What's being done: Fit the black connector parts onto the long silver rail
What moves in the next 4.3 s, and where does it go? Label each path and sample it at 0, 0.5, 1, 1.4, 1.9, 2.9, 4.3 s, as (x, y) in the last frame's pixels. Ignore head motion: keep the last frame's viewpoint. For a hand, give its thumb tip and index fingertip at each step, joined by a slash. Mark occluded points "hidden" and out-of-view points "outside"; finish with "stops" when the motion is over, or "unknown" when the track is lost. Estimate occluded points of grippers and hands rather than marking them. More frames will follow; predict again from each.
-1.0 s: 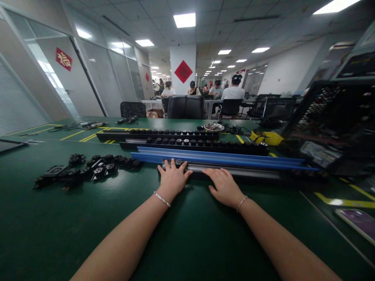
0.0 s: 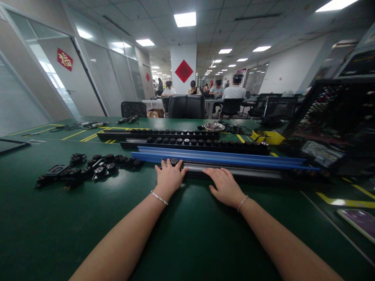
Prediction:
black connector part: (174, 162) (172, 162) (171, 161) (169, 161) (166, 161) (163, 160) (160, 161)
left hand: (188, 169)/(180, 160) (186, 168)/(178, 160) (183, 167)/(177, 160) (180, 166)/(176, 160) (175, 164)/(173, 160) (170, 162)/(169, 161) (168, 162)/(167, 160)

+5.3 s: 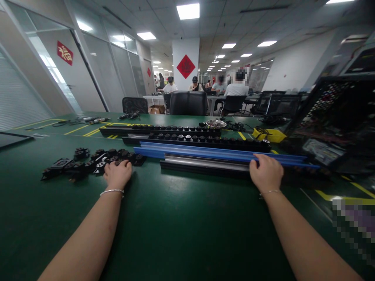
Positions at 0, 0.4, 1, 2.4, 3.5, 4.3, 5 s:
black connector part: hidden hidden hidden (278, 167) (264, 165) (258, 165) (255, 165)
left hand: (128, 162)/(127, 161) (155, 159)/(154, 151) (177, 162)/(177, 161) (177, 162)/(178, 161) (178, 161)/(178, 161) stops
right hand: (253, 161)/(252, 155) (275, 168)/(284, 164) (278, 168)/(287, 163) (271, 167)/(279, 162) (258, 167)/(261, 162) (253, 166)/(255, 160) (247, 165)/(257, 166)

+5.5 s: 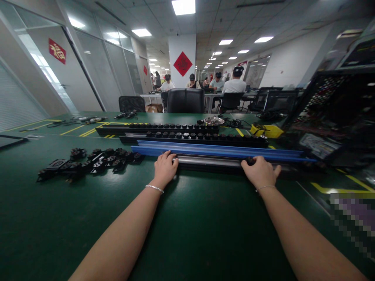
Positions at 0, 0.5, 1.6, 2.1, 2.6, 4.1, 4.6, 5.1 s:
black connector part: (251, 161) (249, 161) (247, 162) (244, 162) (242, 161) (226, 160) (223, 160) (220, 160)
right hand: (244, 161)/(251, 162) (241, 160)/(248, 162) (238, 160)/(245, 163) (237, 160)/(242, 163) (235, 161)/(239, 162) (230, 163)/(229, 160) (228, 164)/(227, 161) (227, 165)/(224, 160)

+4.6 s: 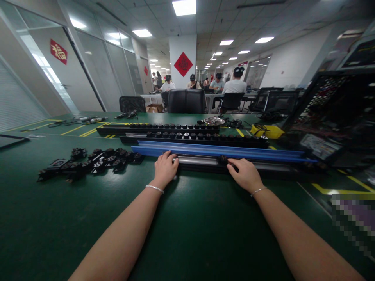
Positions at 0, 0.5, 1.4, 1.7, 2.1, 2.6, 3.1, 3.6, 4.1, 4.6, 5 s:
black connector part: (223, 160) (221, 160) (213, 161) (211, 160) (209, 160) (205, 160) (202, 160) (201, 160) (198, 159) (197, 158) (192, 158)
left hand: (176, 159)/(176, 156) (176, 159)/(176, 156) (176, 159)/(176, 156) (176, 159)/(176, 156) (176, 159)/(176, 156) (176, 159)/(176, 156) (181, 160)/(181, 154) (194, 170)/(197, 158) (198, 174)/(204, 159) (197, 173)/(203, 159) (194, 171)/(197, 159)
right hand: (229, 165)/(227, 161) (227, 165)/(225, 161) (219, 169)/(217, 163) (218, 171)/(214, 162) (215, 172)/(212, 162) (214, 173)/(209, 162) (211, 174)/(207, 162) (212, 175)/(205, 164) stops

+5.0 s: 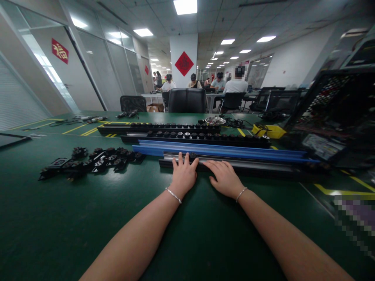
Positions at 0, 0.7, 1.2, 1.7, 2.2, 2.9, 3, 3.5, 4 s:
black connector part: (193, 158) (189, 157) (183, 157) (183, 156) (180, 156) (176, 156) (175, 156) (173, 156) (168, 155)
left hand: (195, 171)/(198, 159) (193, 170)/(195, 157) (193, 167)/(189, 157) (193, 165)/(189, 155) (192, 164)/(187, 155) (187, 161)/(181, 154) (186, 161)/(180, 154) (183, 160)/(178, 154) (177, 158)/(173, 153)

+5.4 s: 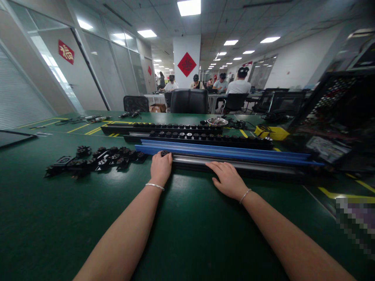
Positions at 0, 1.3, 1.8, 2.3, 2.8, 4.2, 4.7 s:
black connector part: (164, 154) (133, 162) (125, 161) (124, 164) stops
left hand: (170, 155)/(170, 156) (141, 163)/(139, 168) (134, 164)/(135, 163) (172, 163)/(171, 155) (175, 167)/(174, 159) stops
right hand: (215, 177)/(206, 165) (215, 177)/(206, 164) (216, 177)/(207, 165) (264, 158)/(266, 149) (285, 166)/(305, 161) (283, 167)/(302, 163) (282, 165)/(297, 162)

